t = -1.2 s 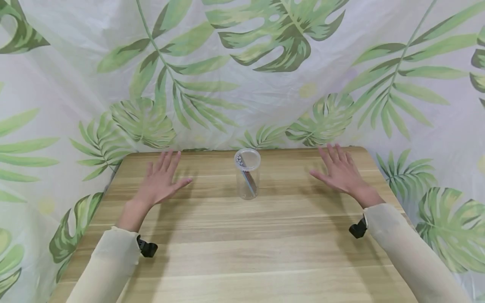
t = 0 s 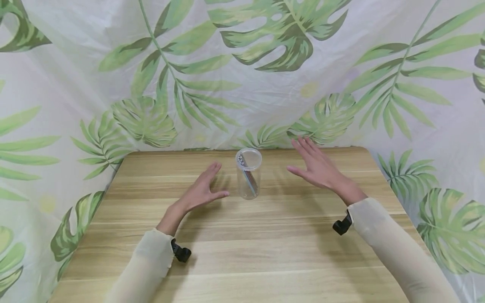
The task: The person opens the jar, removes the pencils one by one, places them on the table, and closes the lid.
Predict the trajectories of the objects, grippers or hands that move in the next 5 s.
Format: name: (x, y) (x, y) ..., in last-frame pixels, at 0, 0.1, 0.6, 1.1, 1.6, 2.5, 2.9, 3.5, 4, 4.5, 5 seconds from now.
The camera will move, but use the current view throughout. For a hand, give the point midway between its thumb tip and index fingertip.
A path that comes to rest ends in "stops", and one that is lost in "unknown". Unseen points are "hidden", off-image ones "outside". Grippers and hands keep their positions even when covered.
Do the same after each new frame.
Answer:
left hand: (217, 177) (220, 179) (230, 181) (234, 183) stops
right hand: (281, 154) (279, 153) (269, 152) (259, 153) (250, 157) (244, 159) stops

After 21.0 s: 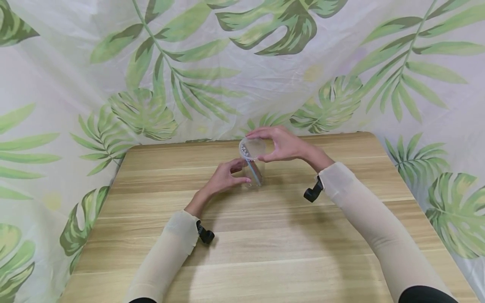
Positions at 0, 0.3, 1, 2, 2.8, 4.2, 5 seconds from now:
clear round plastic jar lid: (253, 148) (253, 148) (253, 148) (253, 147) (256, 145) (284, 179) (270, 203)
right hand: (243, 149) (243, 148) (244, 149) (244, 149) (248, 147) (275, 180) (262, 201)

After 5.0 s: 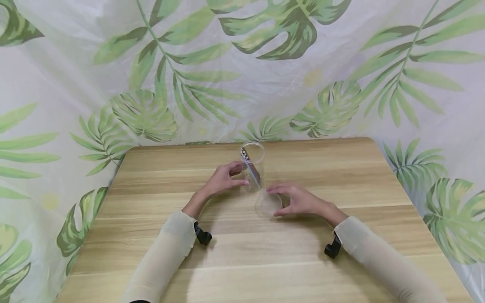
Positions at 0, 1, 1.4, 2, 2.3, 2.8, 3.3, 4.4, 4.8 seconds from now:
right hand: (262, 203) (260, 209) (262, 205) (267, 181) (267, 171) (261, 156) (252, 146) (240, 154) (238, 155)

